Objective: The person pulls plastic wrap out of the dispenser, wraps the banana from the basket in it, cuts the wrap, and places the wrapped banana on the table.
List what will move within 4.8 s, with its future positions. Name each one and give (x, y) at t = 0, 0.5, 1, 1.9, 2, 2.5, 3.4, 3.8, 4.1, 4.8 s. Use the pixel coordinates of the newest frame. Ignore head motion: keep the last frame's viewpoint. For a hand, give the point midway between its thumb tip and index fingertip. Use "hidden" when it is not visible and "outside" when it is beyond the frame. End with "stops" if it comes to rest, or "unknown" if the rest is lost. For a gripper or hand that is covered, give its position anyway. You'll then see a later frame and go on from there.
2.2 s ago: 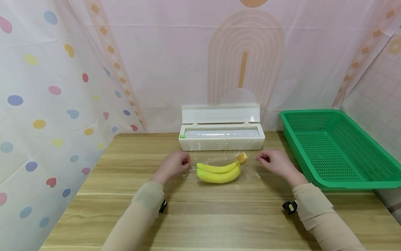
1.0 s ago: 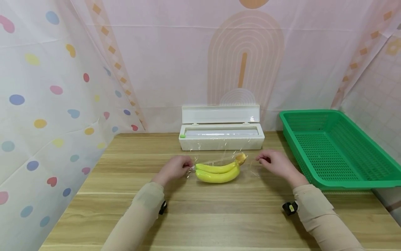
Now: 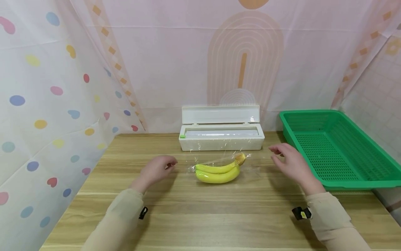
left hand: (167, 165) (171, 163) (183, 172) (193, 176) (193, 176) (192, 173) (193, 173) (193, 170) (193, 169) (194, 164)
right hand: (261, 152) (248, 154) (237, 164) (233, 165) (233, 165) (231, 164) (230, 160) (230, 157) (230, 155) (229, 151)

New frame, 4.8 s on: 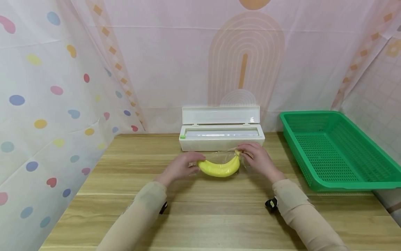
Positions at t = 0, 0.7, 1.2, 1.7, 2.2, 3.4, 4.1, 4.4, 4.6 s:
yellow banana bunch: (219, 170) (219, 168) (219, 166) (219, 164) (218, 163) stops
clear plastic wrap sheet: (221, 158) (220, 157) (221, 156) (221, 154) (221, 153) (221, 153) (248, 159) stops
left hand: (194, 164) (194, 161) (194, 158) (194, 155) (192, 152) (188, 151) (178, 144) (176, 141) (175, 138)
right hand: (230, 151) (228, 149) (227, 147) (227, 145) (228, 145) (231, 146) (228, 144) (223, 142) (220, 141)

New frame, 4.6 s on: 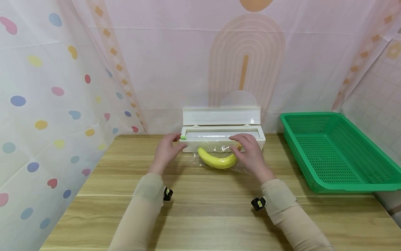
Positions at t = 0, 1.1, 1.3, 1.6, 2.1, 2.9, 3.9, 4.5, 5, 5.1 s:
right hand: (220, 142) (204, 145) (201, 145) (200, 146) (195, 144) (192, 137) (182, 135) (177, 136) stops

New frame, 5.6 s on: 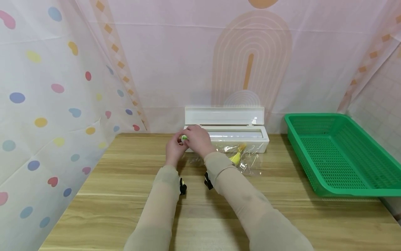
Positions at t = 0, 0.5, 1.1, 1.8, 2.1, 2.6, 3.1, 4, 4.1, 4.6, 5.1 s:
right hand: (174, 137) (173, 139) (176, 140) (177, 139) (177, 139) (178, 140) (180, 139) stops

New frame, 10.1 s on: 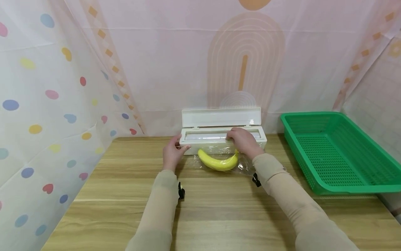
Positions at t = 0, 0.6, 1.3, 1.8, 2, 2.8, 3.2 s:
right hand: (219, 139) (223, 140) (228, 139) (233, 139) (234, 139) (238, 139) (246, 138)

